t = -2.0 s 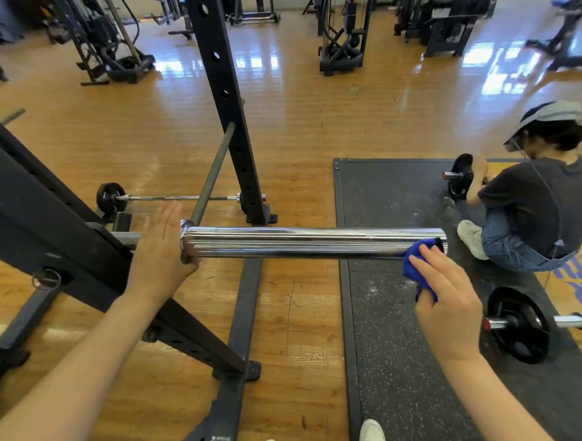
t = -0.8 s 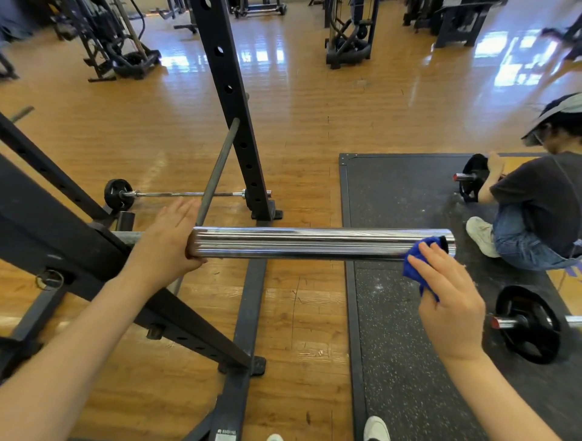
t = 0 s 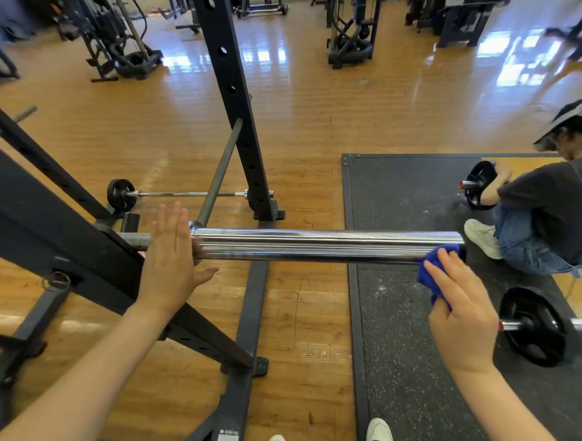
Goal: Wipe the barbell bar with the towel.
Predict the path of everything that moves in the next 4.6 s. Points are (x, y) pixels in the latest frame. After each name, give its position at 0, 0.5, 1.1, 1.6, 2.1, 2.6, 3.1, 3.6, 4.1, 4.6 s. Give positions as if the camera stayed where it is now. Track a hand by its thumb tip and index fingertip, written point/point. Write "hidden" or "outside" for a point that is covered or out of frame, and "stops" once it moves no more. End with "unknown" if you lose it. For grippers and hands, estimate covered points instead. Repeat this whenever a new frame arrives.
blue towel: (434, 270) (425, 254) (418, 250) (422, 272) (409, 256) (425, 269) (415, 275) (429, 253) (426, 277) (423, 254)
left hand: (211, 279)/(183, 208) (214, 262)/(197, 190) (197, 274)/(184, 207) (208, 260)/(194, 186) (193, 274)/(190, 209) (203, 265)/(194, 191) (193, 272)/(184, 212) (200, 260)/(181, 190) (193, 272)/(184, 210) (205, 262)/(198, 191)
right hand: (447, 285)/(435, 259) (440, 269)/(424, 243) (431, 264)/(418, 237) (436, 282)/(422, 253) (420, 274)/(409, 245) (446, 275)/(434, 247) (425, 288)/(415, 262) (455, 252)/(443, 220) (436, 281)/(426, 257) (427, 255)/(422, 235)

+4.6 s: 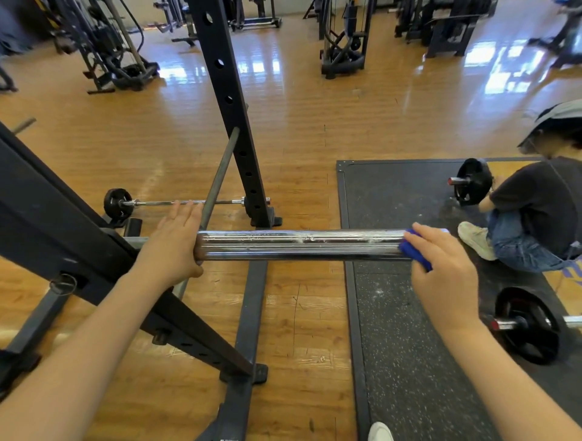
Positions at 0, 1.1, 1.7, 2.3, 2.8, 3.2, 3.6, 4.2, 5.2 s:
blue towel: (414, 250) (405, 248) (409, 250) (400, 266) (390, 251) (391, 261) (383, 249) (396, 238) (386, 230)
left hand: (206, 264)/(199, 195) (195, 264)/(197, 203) (208, 270)/(194, 204) (218, 267)/(209, 199) (201, 230)/(190, 210) (208, 213)/(195, 190) (214, 221)/(196, 196) (217, 198)/(202, 179) (215, 188)/(202, 176)
right hand: (417, 251)/(412, 233) (408, 248)/(401, 229) (418, 253)/(411, 234) (409, 270)/(396, 249) (394, 252)/(388, 232) (395, 260)/(390, 238) (379, 248)/(376, 228) (394, 235)/(391, 215) (383, 233)/(378, 219)

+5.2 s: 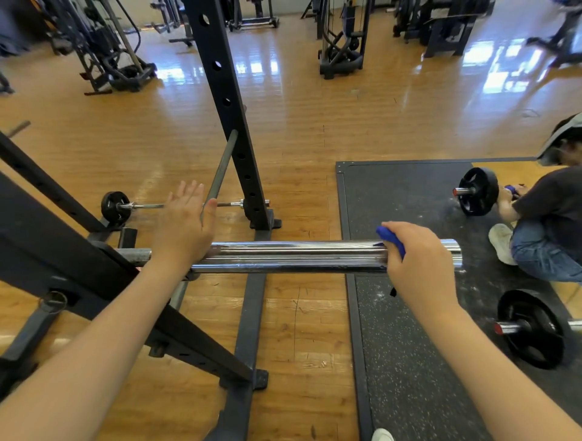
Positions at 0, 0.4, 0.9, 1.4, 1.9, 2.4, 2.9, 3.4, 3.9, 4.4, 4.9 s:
blue towel: (391, 240) (386, 292) (388, 246) (395, 269) (392, 252) (407, 277) (409, 275) (411, 268) (391, 242) (392, 294) (387, 228)
left hand: (212, 197)/(199, 185) (207, 199)/(198, 186) (208, 235)/(193, 218) (217, 220)/(195, 196) (215, 226)/(194, 209) (211, 200)/(197, 187) (201, 195)/(198, 188) (204, 195)/(199, 191) (215, 231)/(199, 221) (216, 207)/(207, 197) (209, 229)/(201, 225)
right hand: (388, 243)/(383, 229) (398, 290)/(381, 264) (381, 248)/(387, 230) (412, 272)/(395, 247) (402, 255)/(390, 237) (424, 279)/(407, 250) (423, 279)/(408, 256) (414, 274)/(405, 246) (389, 247)/(383, 229) (405, 294)/(391, 264) (385, 231)/(380, 215)

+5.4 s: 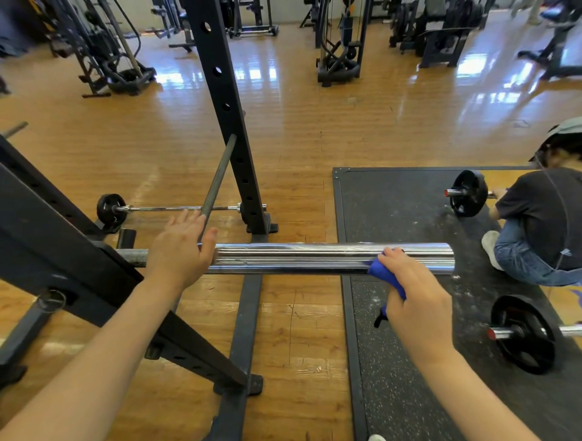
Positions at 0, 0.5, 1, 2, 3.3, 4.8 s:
blue towel: (385, 275) (397, 229) (387, 273) (378, 262) (383, 285) (389, 247)
left hand: (215, 227)/(203, 214) (200, 223)/(192, 213) (212, 224)/(195, 211) (209, 238)/(200, 224) (211, 220)/(210, 214) (201, 240)/(199, 224)
right hand: (392, 281)/(385, 256) (399, 225)/(398, 201) (397, 276)/(384, 254) (383, 266)/(376, 245) (388, 279)/(383, 259) (377, 247)/(379, 229)

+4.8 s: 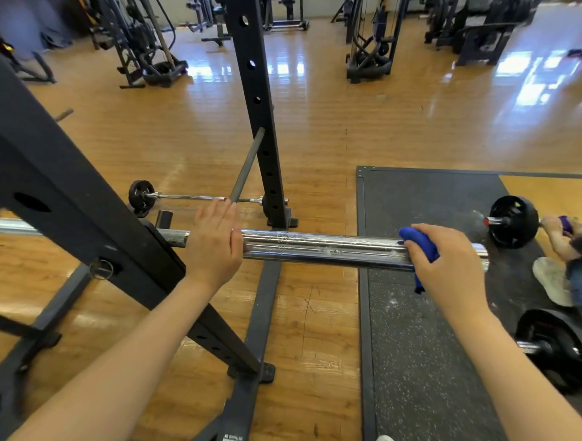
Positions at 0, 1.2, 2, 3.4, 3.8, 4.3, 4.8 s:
blue towel: (419, 245) (407, 267) (400, 258) (405, 254) (391, 245) (398, 282) (388, 243)
left hand: (235, 225)/(232, 211) (233, 189)/(238, 207) (247, 220)/(234, 206) (241, 197)/(232, 185) (239, 218)/(231, 212) (242, 207)/(235, 197) (232, 226)/(225, 206)
right hand: (407, 244)/(410, 226) (407, 268)/(399, 246) (399, 256)/(397, 238) (412, 248)/(409, 222) (402, 241)/(387, 231) (413, 278)/(398, 256) (393, 240)/(382, 228)

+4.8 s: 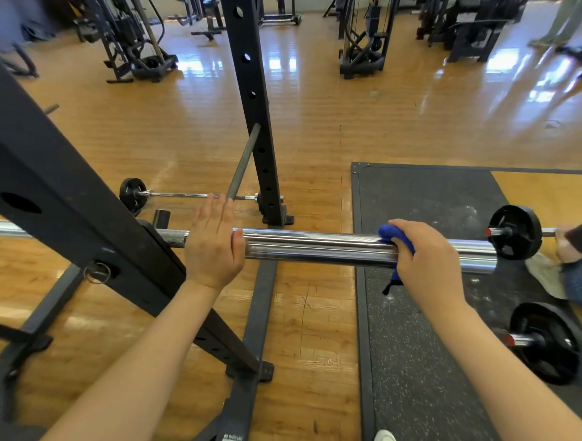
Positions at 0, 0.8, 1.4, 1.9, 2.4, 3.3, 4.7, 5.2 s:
blue towel: (395, 241) (387, 233) (398, 270) (390, 258) (389, 278) (395, 272) (375, 270) (369, 236)
left hand: (234, 225)/(225, 205) (244, 211)/(242, 213) (252, 206)/(248, 216) (237, 222)/(228, 204) (241, 184)/(241, 212) (244, 216)/(235, 213) (238, 195)/(240, 219) (236, 225)/(231, 210)
right hand: (400, 238)/(388, 226) (386, 232)/(384, 214) (411, 269)/(394, 242) (398, 262)/(389, 238) (402, 282)/(387, 254) (402, 273)/(388, 250) (384, 272)/(375, 252) (364, 237)/(363, 220)

